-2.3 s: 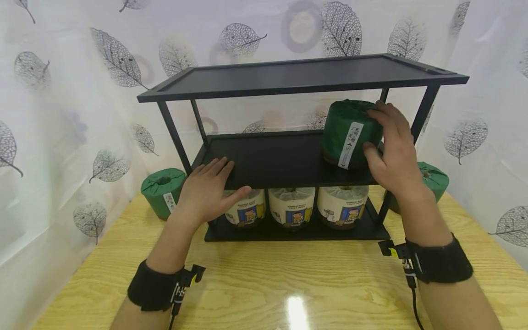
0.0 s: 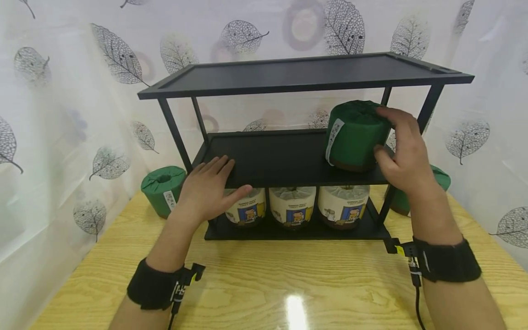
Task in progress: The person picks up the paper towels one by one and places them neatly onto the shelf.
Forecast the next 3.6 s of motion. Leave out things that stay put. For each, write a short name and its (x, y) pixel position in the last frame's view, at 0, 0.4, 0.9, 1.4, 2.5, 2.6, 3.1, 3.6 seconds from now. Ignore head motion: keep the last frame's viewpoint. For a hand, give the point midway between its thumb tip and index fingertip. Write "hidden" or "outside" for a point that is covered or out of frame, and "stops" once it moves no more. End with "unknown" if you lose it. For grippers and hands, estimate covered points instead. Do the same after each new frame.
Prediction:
right hand: (382, 126) (379, 126) (371, 126) (390, 124) (374, 125) (372, 125) (387, 123) (382, 125)

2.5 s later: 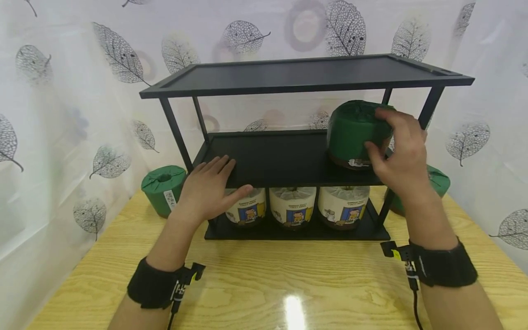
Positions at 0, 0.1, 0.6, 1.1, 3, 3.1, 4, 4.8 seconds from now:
green wrapped paper roll: (422, 188) (422, 188) (422, 188) (422, 188) (422, 188) (410, 192) (427, 171) hidden
right hand: (375, 126) (373, 126) (388, 124) (383, 126) (418, 169) (407, 178) (440, 147) unknown

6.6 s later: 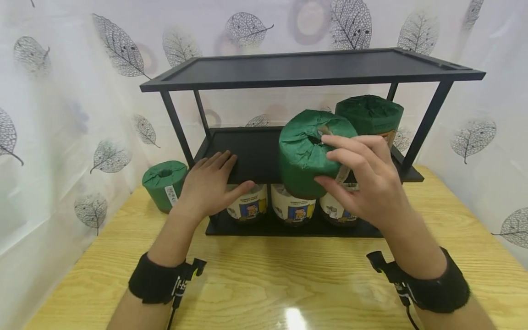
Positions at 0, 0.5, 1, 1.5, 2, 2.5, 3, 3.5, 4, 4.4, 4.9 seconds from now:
green wrapped paper roll: (316, 153) (307, 148) (301, 138) stops
right hand: (325, 166) (321, 149) (308, 136) (319, 121) (317, 120) (314, 122) (318, 119) (323, 119) (319, 121) (311, 121) (308, 123)

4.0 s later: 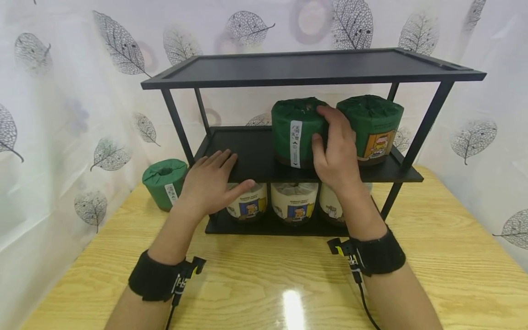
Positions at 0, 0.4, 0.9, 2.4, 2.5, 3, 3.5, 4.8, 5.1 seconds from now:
right hand: (319, 120) (311, 121) (308, 122) (310, 121) (308, 122) (305, 124) (307, 114) (295, 121) (300, 121)

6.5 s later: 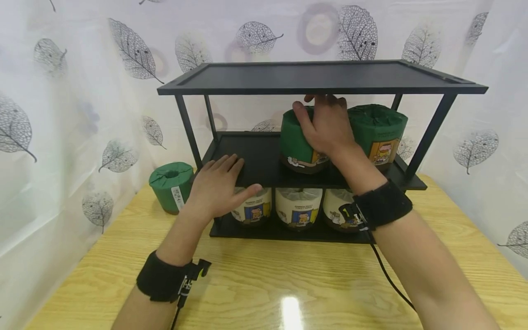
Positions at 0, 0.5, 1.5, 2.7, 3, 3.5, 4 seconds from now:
green wrapped paper roll: (172, 188) (172, 188) (172, 188) (179, 188) (176, 181) (147, 138) (142, 136)
right hand: (301, 100) (300, 102) (405, 124) (422, 146) stops

